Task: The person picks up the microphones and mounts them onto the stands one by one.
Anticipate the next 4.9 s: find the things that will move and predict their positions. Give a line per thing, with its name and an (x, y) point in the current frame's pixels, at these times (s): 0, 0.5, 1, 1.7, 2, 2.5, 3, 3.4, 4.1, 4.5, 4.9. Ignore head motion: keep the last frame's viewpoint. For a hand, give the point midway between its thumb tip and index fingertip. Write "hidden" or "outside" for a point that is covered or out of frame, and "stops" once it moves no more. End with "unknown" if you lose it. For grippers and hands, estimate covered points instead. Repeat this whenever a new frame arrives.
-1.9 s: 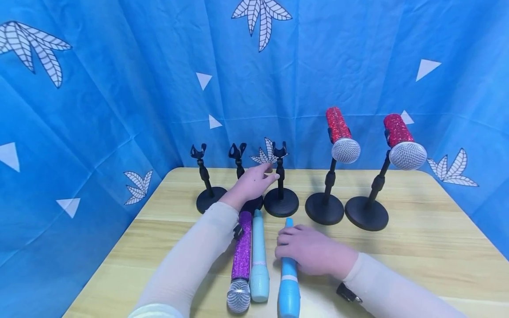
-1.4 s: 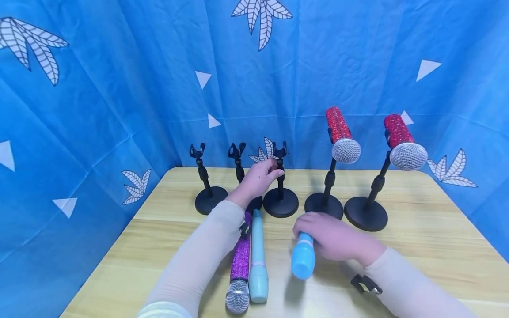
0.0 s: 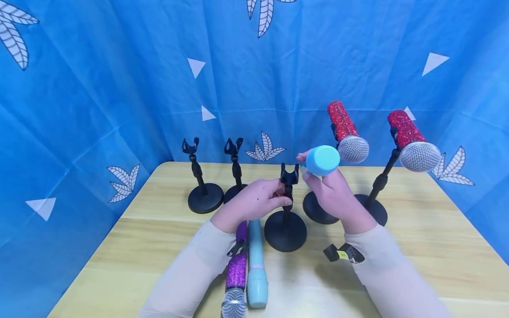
bright blue microphone: (317, 161) (307, 154) (300, 163) (297, 166) (295, 175) (292, 186) stops
black microphone stand: (287, 211) (289, 213) (289, 214) (289, 215) (289, 216) (288, 223) (288, 226) (289, 227) (289, 231) stops
right hand: (299, 165) (287, 157) (281, 164) (275, 174) (276, 176) (274, 181) (274, 182) (275, 182) (276, 183) (277, 185) (293, 183)

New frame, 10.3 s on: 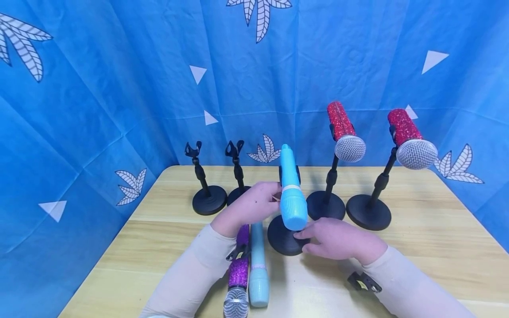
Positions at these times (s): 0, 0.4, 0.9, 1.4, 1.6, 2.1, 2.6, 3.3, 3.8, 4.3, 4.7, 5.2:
right hand: (296, 243) (296, 243) (297, 243) (296, 243) (296, 243) (297, 243) (296, 243) (296, 240) (292, 212) (285, 200) stops

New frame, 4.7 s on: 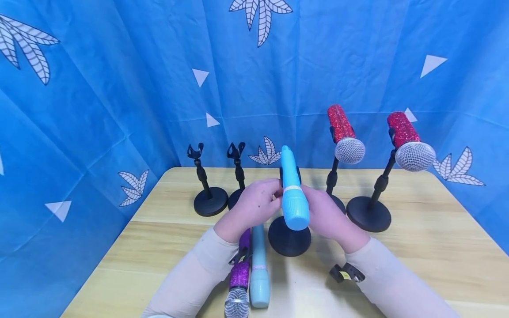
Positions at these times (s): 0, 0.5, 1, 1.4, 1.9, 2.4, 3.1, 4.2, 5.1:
bright blue microphone: (292, 187) (290, 183) (289, 175) (292, 167) stops
black microphone stand: (289, 231) (290, 229) (289, 222) (288, 216) stops
left hand: (281, 198) (281, 193) (282, 186) (281, 178) stops

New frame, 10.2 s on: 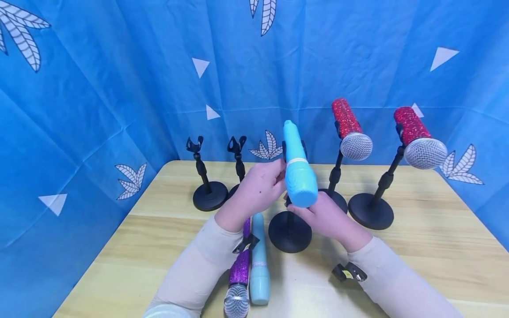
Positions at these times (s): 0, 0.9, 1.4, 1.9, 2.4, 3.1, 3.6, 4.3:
bright blue microphone: (297, 163) (297, 162) (298, 161) (297, 161) (298, 161) (298, 161) (291, 148) (292, 136)
black microphone stand: (289, 213) (291, 212) (291, 210) (292, 209) (292, 209) (291, 208) (287, 194) (288, 181)
left hand: (287, 176) (288, 176) (287, 181) (277, 212) (279, 237) (273, 245) (271, 235) (272, 219)
right hand: (284, 206) (286, 206) (295, 212) (296, 223) (294, 238) (292, 241) (289, 231) (288, 217)

